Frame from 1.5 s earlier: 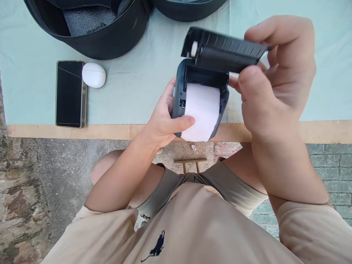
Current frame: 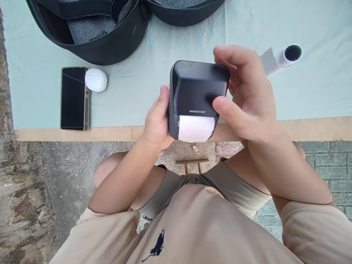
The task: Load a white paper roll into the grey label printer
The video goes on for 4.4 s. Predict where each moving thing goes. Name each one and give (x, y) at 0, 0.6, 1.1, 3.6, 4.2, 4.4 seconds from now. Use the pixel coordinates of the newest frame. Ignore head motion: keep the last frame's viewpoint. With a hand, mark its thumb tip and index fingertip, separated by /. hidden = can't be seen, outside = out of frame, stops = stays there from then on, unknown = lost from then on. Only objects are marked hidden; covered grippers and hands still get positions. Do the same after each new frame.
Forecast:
grey label printer: (197, 99) (200, 94) (199, 96) (193, 94) (189, 96) (190, 96)
white paper roll with narrow core: (196, 128) (198, 105) (199, 99) hidden hidden hidden
white paper roll with wide core: (283, 59) (283, 59) (283, 59) (229, 71) (186, 94) (188, 98)
left hand: (164, 82)/(195, 83) (172, 83)/(196, 81) (179, 86)/(197, 89) (163, 82)/(192, 83) (166, 88)/(184, 89) (180, 98)/(183, 86)
right hand: (211, 108)/(211, 58) (225, 81)/(240, 48) (208, 98)/(205, 85) (229, 89)/(248, 8) (199, 95)/(196, 103) (199, 112)/(191, 112)

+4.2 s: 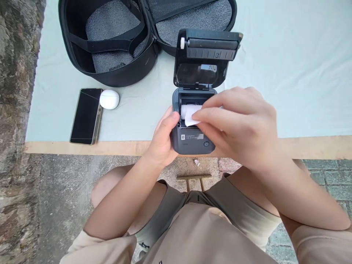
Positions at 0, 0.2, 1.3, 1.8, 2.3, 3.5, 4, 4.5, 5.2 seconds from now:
grey label printer: (194, 116) (196, 116) (196, 117) (197, 122) (201, 121) (200, 116) stops
white paper roll with wide core: (192, 114) (194, 119) (197, 132) (196, 146) (199, 144) (201, 117) (243, 103) (292, 87) (281, 89)
left hand: (174, 109)/(189, 109) (186, 119)/(189, 107) (195, 132)/(190, 109) (190, 121)/(192, 114) (175, 103)/(201, 104) (173, 104)/(198, 108) (170, 103)/(197, 107) (173, 105)/(199, 108) (171, 103)/(199, 106)
right hand: (204, 116)/(201, 122) (203, 131)/(196, 131) (213, 117)/(208, 110) (209, 129)/(201, 110) (225, 122)/(216, 105) (206, 115)/(206, 102) unknown

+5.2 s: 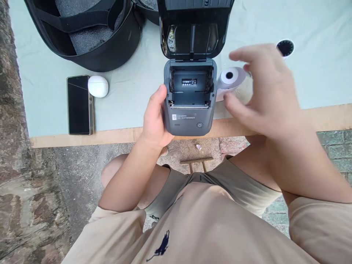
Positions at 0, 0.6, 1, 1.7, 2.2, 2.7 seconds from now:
white paper roll with narrow core: (229, 81) (239, 75) (228, 66) (196, 88) (187, 97) (190, 100)
left hand: (158, 81)/(188, 82) (166, 83)/(188, 85) (167, 87)/(187, 89) (179, 93)/(184, 85) (187, 101)/(183, 86) (189, 105)/(181, 82)
right hand: (229, 97)/(226, 60) (239, 69)/(231, 60) (216, 90)/(223, 23) (200, 87)/(198, 87) (193, 117)/(193, 110) (201, 110)/(206, 60)

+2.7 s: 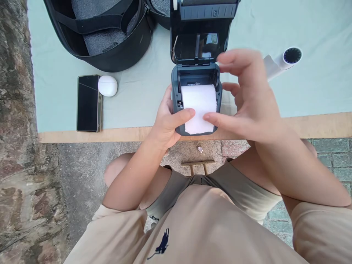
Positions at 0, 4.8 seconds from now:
white paper roll with narrow core: (199, 101) (198, 121)
left hand: (198, 106)/(189, 84) (174, 82)/(193, 89)

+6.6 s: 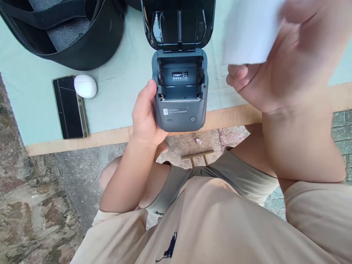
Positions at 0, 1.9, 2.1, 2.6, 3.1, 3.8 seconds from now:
grey label printer: (180, 85) (182, 85) (179, 87) (172, 86) (180, 87) (176, 91)
white paper roll with narrow core: (253, 31) (240, 61) stops
white paper roll with wide core: hidden (205, 52) (184, 70) (168, 89) (184, 97) (178, 120)
left hand: (150, 74)/(179, 76) (155, 76)/(181, 79) (155, 79)/(175, 81) (164, 88)/(165, 81) (181, 107)/(171, 75) (157, 84)/(168, 72)
right hand: (252, 8)/(230, 23) (217, 69)/(200, 24) (191, 73)/(185, 65) (175, 125)/(173, 114) unknown

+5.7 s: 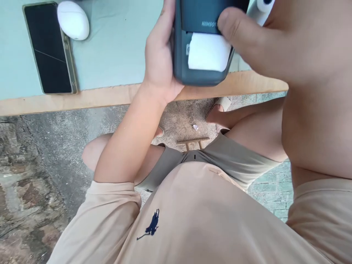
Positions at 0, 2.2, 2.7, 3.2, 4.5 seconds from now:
grey label printer: (205, 40) (202, 5) (206, 3) (208, 1) (203, 3)
white paper roll with narrow core: (261, 10) (261, 10) (261, 10) (261, 10) outside
white paper roll with wide core: (208, 53) outside outside outside hidden
left hand: (165, 0)/(218, 2) outside outside outside outside

